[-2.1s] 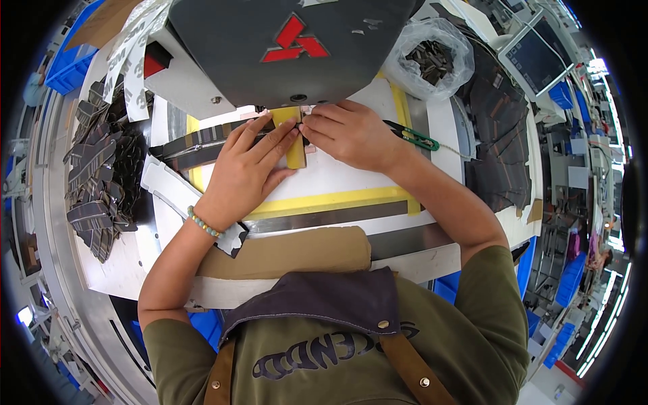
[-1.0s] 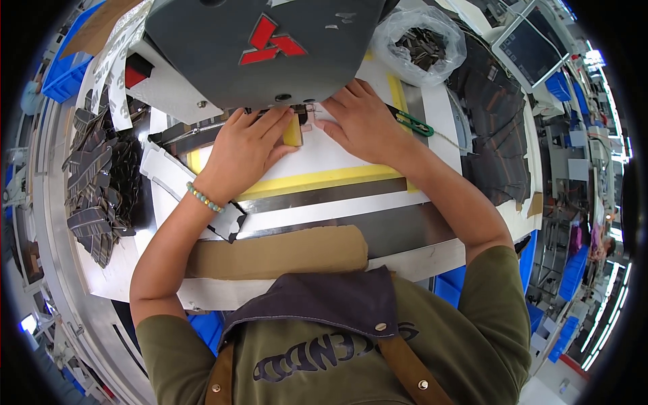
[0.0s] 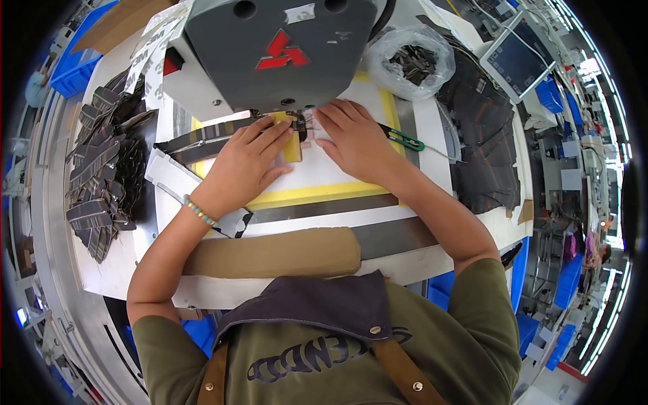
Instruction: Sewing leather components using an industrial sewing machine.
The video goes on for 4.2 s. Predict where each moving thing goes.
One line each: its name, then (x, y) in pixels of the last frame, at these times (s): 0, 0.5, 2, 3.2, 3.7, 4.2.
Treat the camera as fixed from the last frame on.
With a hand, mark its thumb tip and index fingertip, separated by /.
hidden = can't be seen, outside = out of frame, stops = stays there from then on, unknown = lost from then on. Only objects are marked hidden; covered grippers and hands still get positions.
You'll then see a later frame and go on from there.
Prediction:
long dark plaid strap with white and tan backing: (189, 144) (181, 150) (187, 158) (183, 146) stops
left hand: (281, 170)/(288, 133) (199, 204)/(201, 181) (289, 138)/(274, 129) (245, 163)/(247, 146) (251, 162)/(252, 134) (249, 167)/(250, 137)
right hand: (319, 144)/(318, 114) (321, 148)/(320, 117) (325, 152)/(306, 136) (325, 153)/(315, 141) (324, 158)/(311, 144) (324, 159)/(311, 145)

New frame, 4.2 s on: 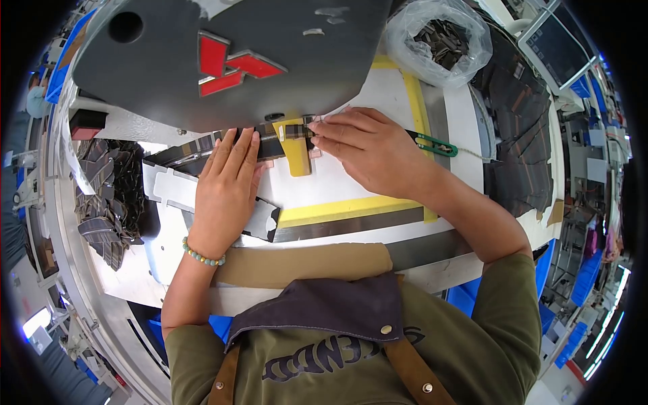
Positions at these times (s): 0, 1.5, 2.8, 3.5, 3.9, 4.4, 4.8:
long dark plaid strap with white and tan backing: (180, 156) (183, 155) (184, 157) (167, 158) (165, 169) (181, 198) (336, 192)
left hand: (255, 167)/(253, 135) (256, 167)/(248, 137) (280, 142)/(275, 136) (233, 176)/(229, 158) (222, 212)/(214, 193) (321, 213)/(322, 203) (291, 220)/(297, 171)
right hand: (340, 156)/(323, 142) (332, 157)/(316, 145) (337, 154)/(314, 136) (340, 150)/(320, 136) (361, 146)/(343, 137) (327, 181)/(301, 190) (363, 144)/(367, 138)

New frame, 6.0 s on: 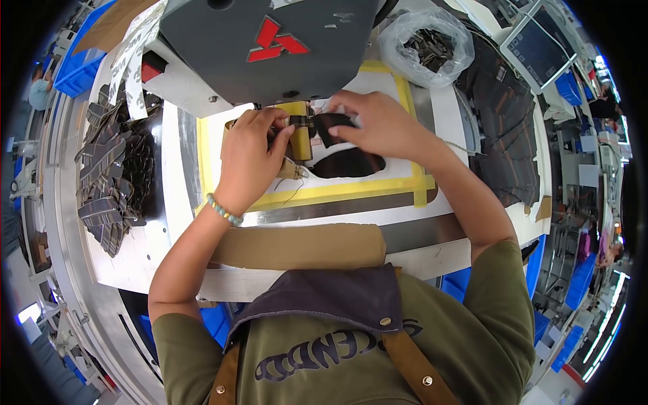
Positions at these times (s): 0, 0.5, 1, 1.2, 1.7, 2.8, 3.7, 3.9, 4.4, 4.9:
long dark plaid strap with white and tan backing: (294, 170) (295, 173) (294, 173) (293, 180) (297, 191) (293, 189) (289, 187) stops
left hand: (290, 132)/(284, 124) (297, 120)/(287, 125) (289, 124)/(281, 125) (289, 150)/(283, 147) (304, 159)/(311, 132) (302, 160)/(307, 130) (292, 156)/(305, 129) (293, 156)/(302, 132) (293, 161)/(306, 131) (282, 151)/(292, 126)
right hand: (336, 129)/(336, 114) (338, 149)/(317, 133) (340, 147)/(317, 131) (346, 112)/(337, 106) (324, 107)/(332, 111) (351, 130)/(323, 128) (351, 132)/(318, 133) (350, 135)/(319, 134) stops

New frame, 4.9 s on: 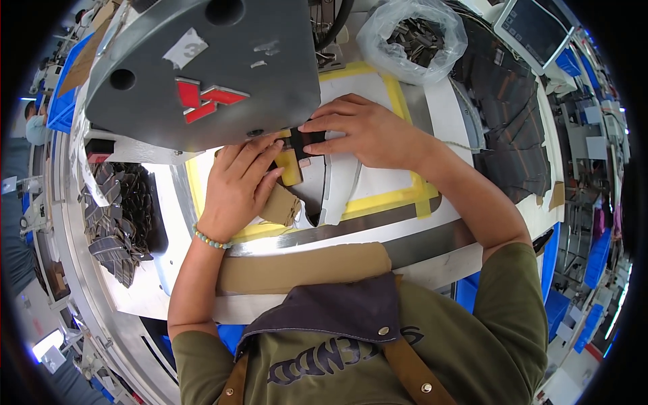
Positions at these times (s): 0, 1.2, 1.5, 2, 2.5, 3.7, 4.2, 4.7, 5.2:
long dark plaid strap with white and tan backing: (281, 207) (277, 174) (271, 168) (266, 158) (278, 197) (299, 204) (297, 209) (300, 208) (303, 207)
left hand: (274, 173)/(280, 146) (267, 147)/(268, 125) (260, 139)/(254, 130) (254, 123)/(246, 121) (281, 143)/(271, 148) (298, 181)/(299, 144) (291, 181)/(286, 150) (304, 180)/(298, 144) (301, 176)/(298, 137)
right hand: (341, 148)/(312, 151) (324, 118)/(303, 119) (324, 116)/(305, 113) (326, 120)/(308, 115) (333, 147)/(309, 133) (333, 156)/(312, 146) stops

